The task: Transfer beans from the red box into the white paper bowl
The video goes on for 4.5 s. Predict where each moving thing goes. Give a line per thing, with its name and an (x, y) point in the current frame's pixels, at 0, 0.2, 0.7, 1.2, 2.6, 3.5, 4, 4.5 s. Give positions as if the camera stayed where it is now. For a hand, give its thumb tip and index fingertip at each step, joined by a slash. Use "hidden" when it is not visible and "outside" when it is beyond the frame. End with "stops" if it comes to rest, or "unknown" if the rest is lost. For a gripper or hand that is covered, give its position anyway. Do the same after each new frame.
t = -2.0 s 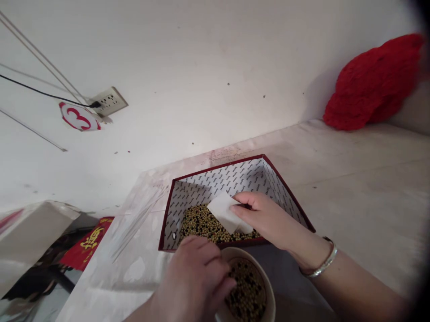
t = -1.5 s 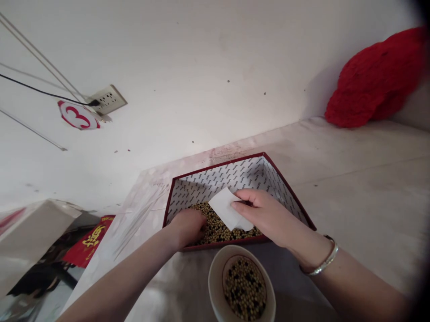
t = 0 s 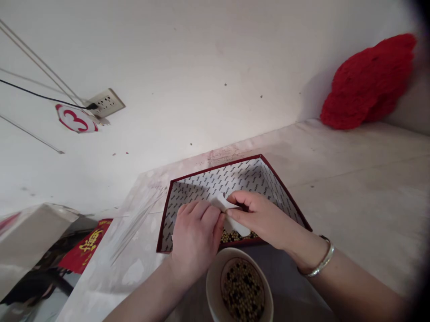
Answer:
small white cloth: (230, 215) (230, 215) (230, 221) (230, 222) (223, 215) (213, 237) (217, 221) (216, 223)
right hand: (229, 211)/(232, 216) (229, 211)/(229, 215) (230, 215)/(231, 222) (229, 214)/(233, 221) (227, 212)/(225, 214) (231, 238)/(215, 242) (225, 226)/(231, 229) (226, 224)/(221, 221)

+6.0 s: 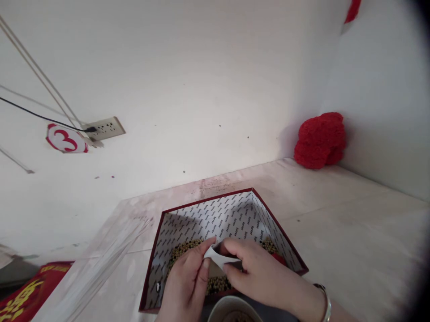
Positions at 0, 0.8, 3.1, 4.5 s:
left hand: (208, 263)/(214, 241) (210, 266)/(218, 243) (212, 262)/(212, 262) (200, 254)/(204, 252)
right hand: (228, 265)/(222, 267) (226, 276)/(232, 281) (224, 271)/(228, 265) (228, 258)/(225, 253)

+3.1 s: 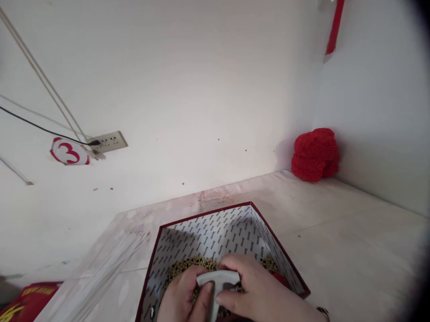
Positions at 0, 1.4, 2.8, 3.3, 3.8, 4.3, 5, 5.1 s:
small white cloth: (218, 284) (211, 277) (214, 286) (219, 284) (225, 275) (226, 269) (219, 278) (218, 278)
left hand: (211, 283)/(211, 283) (199, 273)/(203, 271) (199, 278)/(205, 271) (210, 284)/(213, 283) (202, 276)/(201, 264) (212, 289)/(212, 282) (209, 283)/(210, 291) (206, 281)/(207, 285)
right hand: (224, 294)/(228, 287) (227, 279)/(224, 272) (225, 288)/(221, 273) (225, 288)/(228, 283) (229, 260)/(230, 268) (231, 255)/(228, 258) (226, 269)/(226, 272) (226, 271)/(226, 275)

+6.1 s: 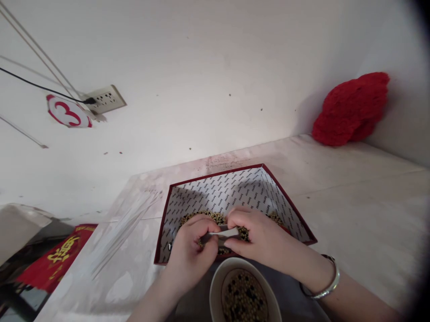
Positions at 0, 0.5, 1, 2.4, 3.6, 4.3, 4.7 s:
small white cloth: (224, 234) (223, 228) (224, 226) (221, 239) (223, 229) (236, 209) (235, 211)
left hand: (211, 237)/(220, 241) (209, 230)/(208, 235) (210, 230)/(209, 236) (219, 240)/(225, 232) (211, 227)/(213, 227) (207, 233)/(210, 232) (204, 244)/(207, 244)
right hand: (232, 241)/(234, 237) (235, 227)/(237, 229) (233, 231)/(226, 216) (232, 236)/(219, 228) (233, 226)/(235, 231) (245, 200)/(239, 201) (242, 202)/(243, 211)

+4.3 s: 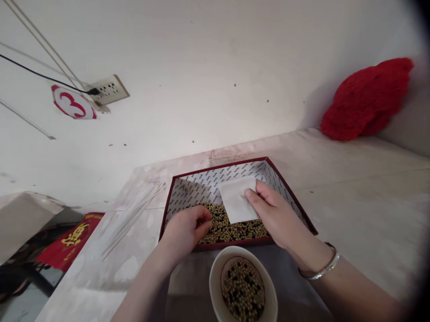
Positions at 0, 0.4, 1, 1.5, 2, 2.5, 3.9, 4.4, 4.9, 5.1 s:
small white cloth: (237, 199) (236, 202) (233, 205) (240, 224) (240, 225) (237, 225) (231, 212) stops
left hand: (209, 222)/(211, 221) (205, 233)/(208, 233) (200, 209)/(202, 210) (232, 215)/(233, 215) (227, 218)/(233, 215) (226, 217)/(229, 218) (210, 227)/(208, 223) (204, 237)/(205, 235) (206, 240)/(209, 238) (206, 240)/(206, 241)
right hand: (247, 191)/(241, 192) (244, 193)/(245, 202) (241, 197)/(242, 205) (236, 211)/(241, 220) (237, 211)/(239, 221) (236, 214)/(242, 224) (237, 204)/(236, 210) stops

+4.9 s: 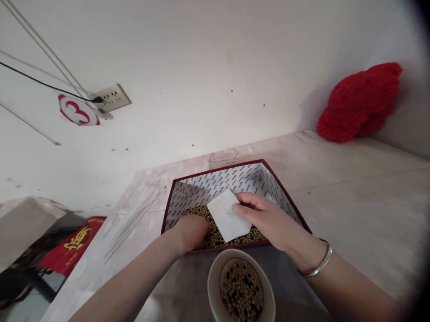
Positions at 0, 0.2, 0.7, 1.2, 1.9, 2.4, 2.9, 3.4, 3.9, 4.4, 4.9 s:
small white cloth: (228, 215) (228, 215) (231, 206) (237, 224) (237, 222) (236, 224) (237, 223) (230, 210) (235, 201) (234, 201) (240, 218)
small yellow bean: hidden hidden (206, 209) (231, 212) (233, 216) (230, 213) (232, 216) hidden hidden hidden hidden
left hand: (205, 242)/(208, 240) (205, 242)/(206, 243) (203, 209)/(205, 211) (226, 216)/(227, 216) (226, 218)/(228, 220) (225, 217)/(224, 218) (225, 220)/(229, 218) (237, 273)/(239, 279) (204, 220)/(205, 221) (204, 228)/(203, 229) (234, 213)/(236, 213)
right hand: (234, 207)/(235, 215) (233, 206)/(234, 214) (237, 200)/(235, 205) (235, 212)/(237, 219) (234, 209)/(239, 218) (234, 213)/(235, 222) (233, 213)/(239, 222) (236, 203)/(240, 213) (241, 194)/(237, 195) (242, 195)/(241, 202) (235, 205)/(235, 212)

